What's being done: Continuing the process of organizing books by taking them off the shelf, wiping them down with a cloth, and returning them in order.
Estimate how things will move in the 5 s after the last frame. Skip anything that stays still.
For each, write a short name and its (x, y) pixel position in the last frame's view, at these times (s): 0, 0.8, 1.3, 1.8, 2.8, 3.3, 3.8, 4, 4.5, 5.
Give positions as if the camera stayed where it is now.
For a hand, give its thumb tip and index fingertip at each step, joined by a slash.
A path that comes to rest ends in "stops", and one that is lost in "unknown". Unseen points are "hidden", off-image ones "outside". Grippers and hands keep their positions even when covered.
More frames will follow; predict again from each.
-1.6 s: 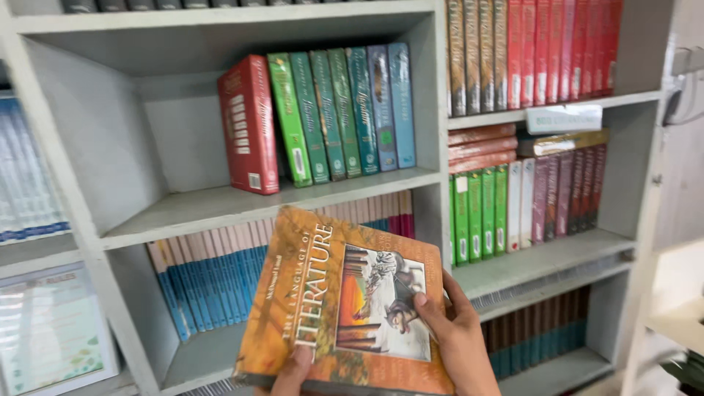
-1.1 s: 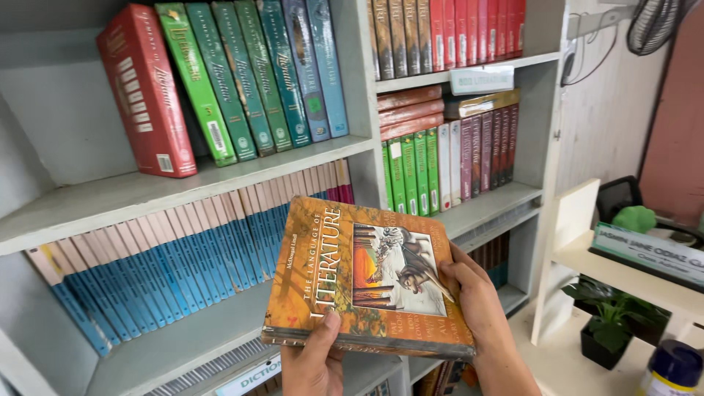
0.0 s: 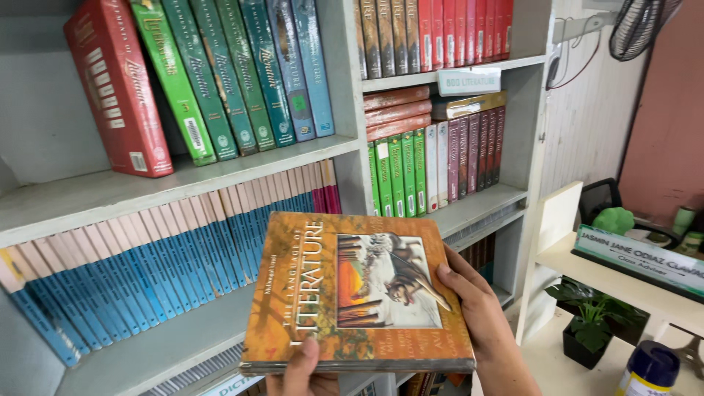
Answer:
orange Language of Literature textbook: (357, 291) (469, 140) outside outside outside outside hidden hidden hidden hidden
red Elements of Literature textbook: (119, 90) (119, 90) (119, 90) (119, 90) (119, 90) (119, 90) (119, 90) (119, 90) (99, 83) (90, 83)
left hand: (310, 327)/(293, 296) (467, 212)/(422, 176) (480, 36)/(466, 24) outside outside outside (372, 159)/(361, 158) (260, 168)/(258, 167) (171, 179)/(112, 165) (157, 169)/(104, 151)
right hand: (446, 271)/(444, 252) (502, 220)/(509, 199) (498, 54)/(506, 31) outside outside outside (390, 96)/(379, 71) (336, 179)/(327, 158) (257, 181)/(257, 171) (249, 184)/(248, 175)

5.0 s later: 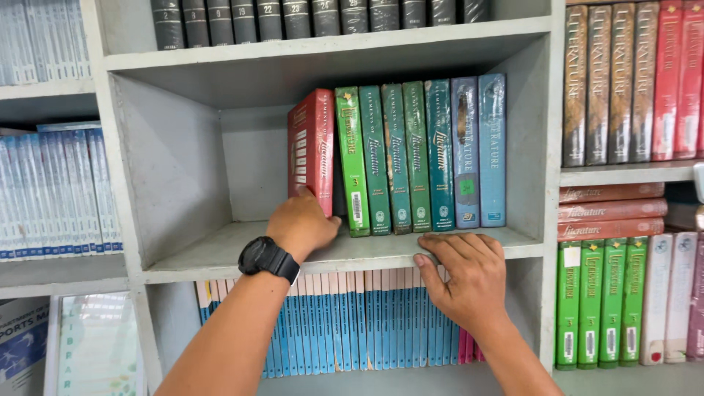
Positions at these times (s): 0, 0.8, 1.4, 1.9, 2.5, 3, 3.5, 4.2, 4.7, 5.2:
left hand: (341, 226)/(308, 206) (335, 212)/(309, 201) (341, 198)/(306, 191) (340, 200)/(317, 201) (344, 207)/(305, 187) (345, 211)/(308, 192) (339, 212)/(328, 214) (339, 218)/(330, 215) stops

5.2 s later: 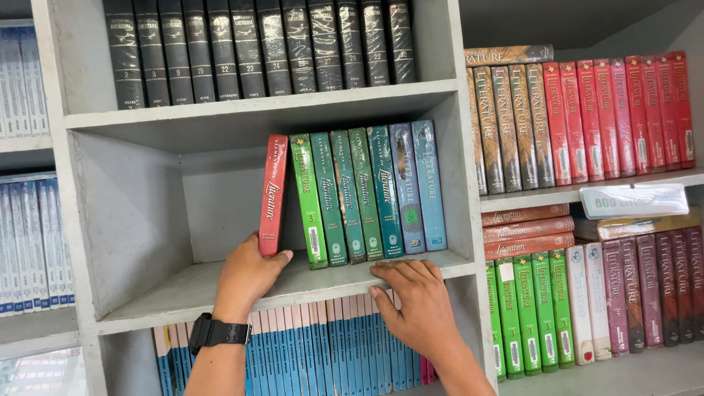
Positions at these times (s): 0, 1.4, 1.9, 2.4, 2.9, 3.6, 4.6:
red Elements of Literature textbook: (273, 195) (274, 205) (236, 220) (391, 339) outside outside outside
left hand: (291, 257)/(280, 256) (302, 220)/(264, 204) (260, 238)/(253, 232) outside unknown
right hand: (375, 295)/(373, 277) (373, 290)/(369, 276) (371, 289)/(369, 269) (503, 379)/(470, 359) outside outside outside

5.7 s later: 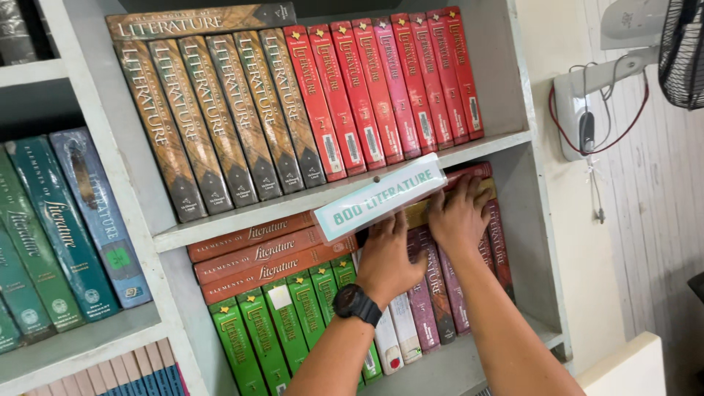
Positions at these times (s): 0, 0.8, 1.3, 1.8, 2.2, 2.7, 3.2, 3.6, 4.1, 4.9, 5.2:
left hand: (433, 259)/(403, 206) (404, 349)/(385, 275) outside outside outside outside outside outside outside outside outside
right hand: (432, 186)/(469, 166) (399, 301)/(390, 292) outside outside outside/(8, 376) outside/(13, 370) outside/(9, 372) outside/(13, 369) outside/(14, 368) outside outside

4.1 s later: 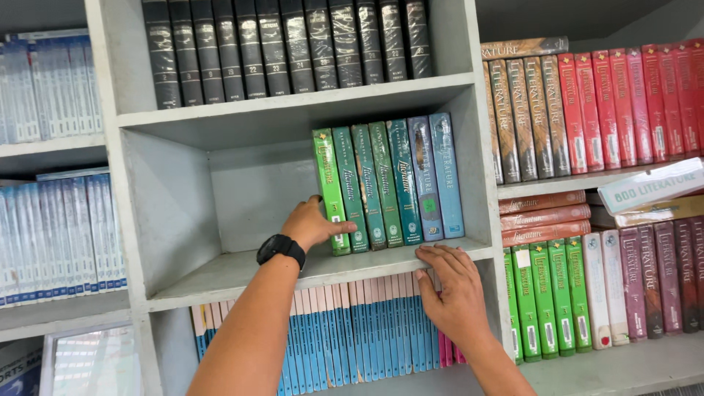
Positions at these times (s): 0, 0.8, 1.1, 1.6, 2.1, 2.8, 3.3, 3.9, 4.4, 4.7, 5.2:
left hand: (367, 230)/(321, 199) (365, 231)/(336, 208) (359, 229)/(323, 222) (356, 257)/(322, 234) (362, 253)/(325, 237) (366, 253)/(328, 236) (359, 229)/(314, 203) (375, 223)/(360, 205) (587, 303)/(585, 276) (536, 267)/(540, 224) (514, 251)/(511, 209)
right hand: (420, 275)/(415, 255) (419, 271)/(415, 254) (418, 272)/(414, 255) (417, 273)/(412, 255) (414, 273)/(412, 254) (417, 276)/(413, 254) (415, 289)/(413, 262) (554, 290)/(545, 276) (596, 249)/(610, 237) (588, 227)/(591, 217) (579, 198)/(581, 199)

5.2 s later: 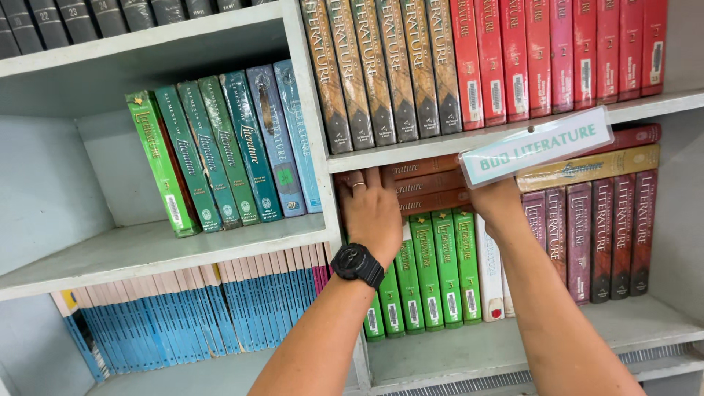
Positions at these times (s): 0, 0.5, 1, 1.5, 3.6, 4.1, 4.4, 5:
stack of three orange Elements of Literature textbooks: (416, 187) (412, 191) (425, 194) (425, 198) outside outside outside (18, 253)
left hand: (392, 219)/(387, 172) (394, 231)/(384, 173) (400, 242)/(393, 173) (377, 223)/(390, 167) outside outside outside (32, 316)/outside
right hand: (454, 158)/(472, 155) (459, 191)/(473, 177) (505, 183)/(516, 174) (495, 179)/(509, 165) unknown

